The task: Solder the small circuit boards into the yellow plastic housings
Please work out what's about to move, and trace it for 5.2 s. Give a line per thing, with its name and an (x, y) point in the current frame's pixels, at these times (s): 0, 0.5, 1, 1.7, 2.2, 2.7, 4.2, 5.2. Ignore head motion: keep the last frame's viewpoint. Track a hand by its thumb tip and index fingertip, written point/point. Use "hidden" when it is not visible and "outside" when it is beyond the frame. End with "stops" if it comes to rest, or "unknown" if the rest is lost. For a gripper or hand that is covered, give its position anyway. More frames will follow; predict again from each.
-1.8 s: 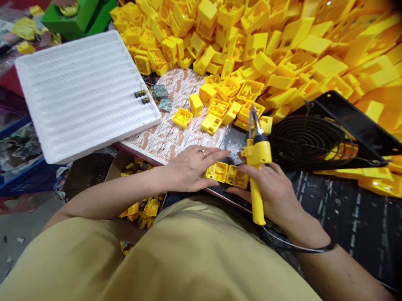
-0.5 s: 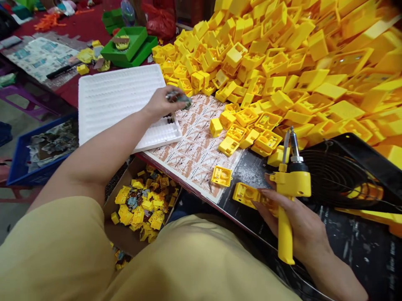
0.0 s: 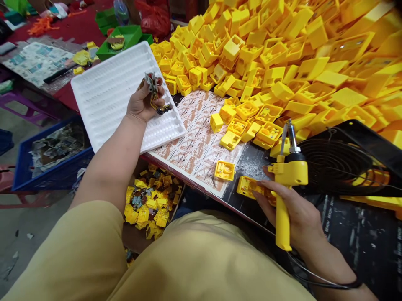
yellow soldering gun: (288, 178) (290, 176) (291, 174) (248, 160) (299, 187) (299, 191) (296, 224) (280, 221)
white foam tray: (126, 100) (129, 108) stops
yellow plastic housing: (269, 194) (269, 194) (270, 191) (278, 195) stops
small circuit board with wires: (151, 84) (138, 74) (231, 124) stops
left hand: (153, 81)/(166, 84) (139, 69)/(162, 75) (228, 121)/(225, 114) (200, 145)/(207, 139) (204, 159)/(204, 160) (204, 160)/(200, 165) (220, 174)/(214, 174) (224, 175)/(217, 175)
right hand: (256, 193)/(260, 181) (257, 190)/(261, 181) (258, 187)/(263, 178) (230, 183)/(230, 171) (263, 195)/(272, 198) (266, 203)/(272, 198) (296, 236)/(311, 217) (278, 240)/(286, 238)

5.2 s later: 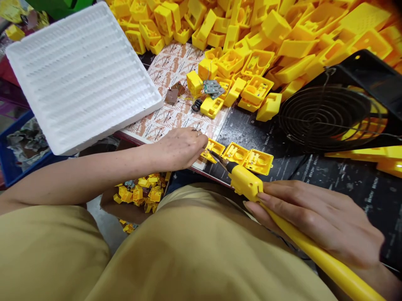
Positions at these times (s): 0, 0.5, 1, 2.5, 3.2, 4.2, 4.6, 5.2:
yellow soldering gun: (251, 187) (259, 187) (264, 192) (282, 176) (258, 179) (302, 171) (282, 152) (263, 133)
small circuit board with wires: (213, 88) (213, 88) (213, 88) (213, 88) (213, 88) (213, 88) (212, 87) (211, 102)
left hand: (202, 148)/(197, 149) (199, 149)/(195, 149) (201, 150)/(197, 148) (195, 138)/(195, 140) (202, 141)/(202, 144) (204, 141)/(202, 142) (204, 80)/(203, 82) (221, 111)/(214, 110)
right hand: (249, 205)/(254, 204) (263, 202)/(269, 199) (260, 205)/(265, 207) (279, 185)/(296, 164) (260, 191)/(265, 192) (287, 195)/(336, 164) unknown

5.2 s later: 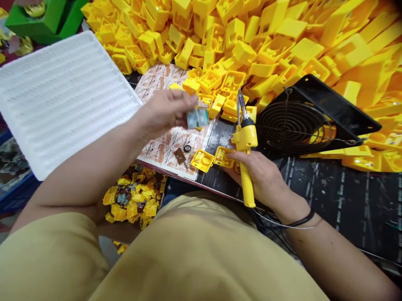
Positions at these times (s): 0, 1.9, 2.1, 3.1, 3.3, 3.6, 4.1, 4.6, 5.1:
yellow soldering gun: (246, 144) hidden (271, 200) (285, 191) (281, 189) (280, 191) (279, 194) (302, 188) (286, 160)
yellow plastic housing: (224, 157) (225, 164) stops
yellow plastic housing: (240, 166) (251, 170) stops
small circuit board with wires: (197, 118) (206, 163) (206, 164) (202, 166) (203, 166) hidden hidden hidden hidden
left hand: (206, 127)/(201, 125) (212, 161)/(208, 163) (213, 161)/(208, 164) (214, 154)/(211, 156) (214, 153)/(211, 152) (214, 153)/(211, 154) (213, 153)/(209, 153) (215, 153)/(208, 154) (232, 180)/(239, 156)

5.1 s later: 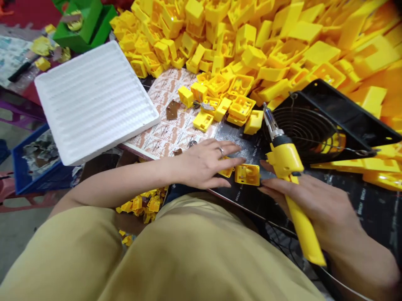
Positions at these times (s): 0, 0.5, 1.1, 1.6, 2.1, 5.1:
yellow soldering gun: (286, 166) (257, 156) (258, 151) (266, 172) (276, 199) (321, 186)
yellow plastic housing: (225, 168) (197, 164) stops
yellow plastic housing: (247, 174) (230, 169) (226, 163) stops
small circuit board with wires: (207, 106) (207, 106) (176, 42) hidden hidden hidden
left hand: (230, 182)/(240, 159) (200, 93)/(191, 98) (179, 13)/(200, 19) (216, 159)/(215, 160) (223, 154)/(218, 154) (216, 164)/(211, 165)
right hand: (263, 187)/(261, 181) (232, 179)/(233, 170) (230, 178)/(233, 163) unknown

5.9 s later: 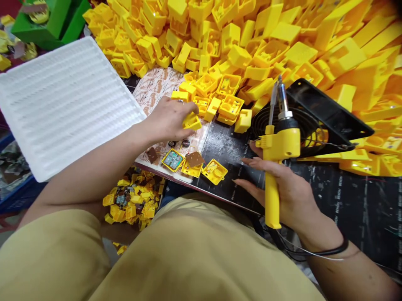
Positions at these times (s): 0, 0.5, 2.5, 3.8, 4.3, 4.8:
yellow soldering gun: (278, 149) (284, 118) (284, 191) (288, 184) (286, 184) (296, 191)
yellow plastic housing: (192, 122) (231, 145) (224, 156) stops
left hand: (193, 131)/(195, 114) (227, 146)/(233, 124) (212, 151)/(214, 153) (219, 141)/(222, 133) (210, 152)/(215, 149) (214, 149)/(210, 152)
right hand: (239, 184)/(250, 165) (227, 163)/(245, 140) (287, 203)/(300, 185) (288, 195)/(308, 174) (290, 194)/(297, 178) (295, 201)/(309, 184)

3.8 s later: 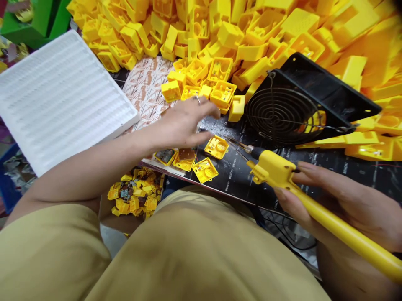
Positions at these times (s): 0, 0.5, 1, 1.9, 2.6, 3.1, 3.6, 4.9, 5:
yellow soldering gun: (277, 173) (275, 173) (284, 180) (269, 174) (271, 174) (277, 173) (276, 172) (282, 168) (300, 171)
left hand: (208, 132)/(212, 124) (199, 144)/(205, 141) (205, 140)/(202, 144) (205, 144)/(203, 145) (206, 145)/(205, 146) (186, 140)/(191, 143) (210, 138)/(209, 140) stops
right hand: (278, 185)/(297, 162) (279, 183)/(286, 167) (283, 190)/(296, 172) (278, 193)/(282, 192) (276, 181)/(282, 165) (276, 185)/(292, 164) (278, 182)/(290, 164) (282, 192)/(311, 160) (277, 200)/(318, 162)

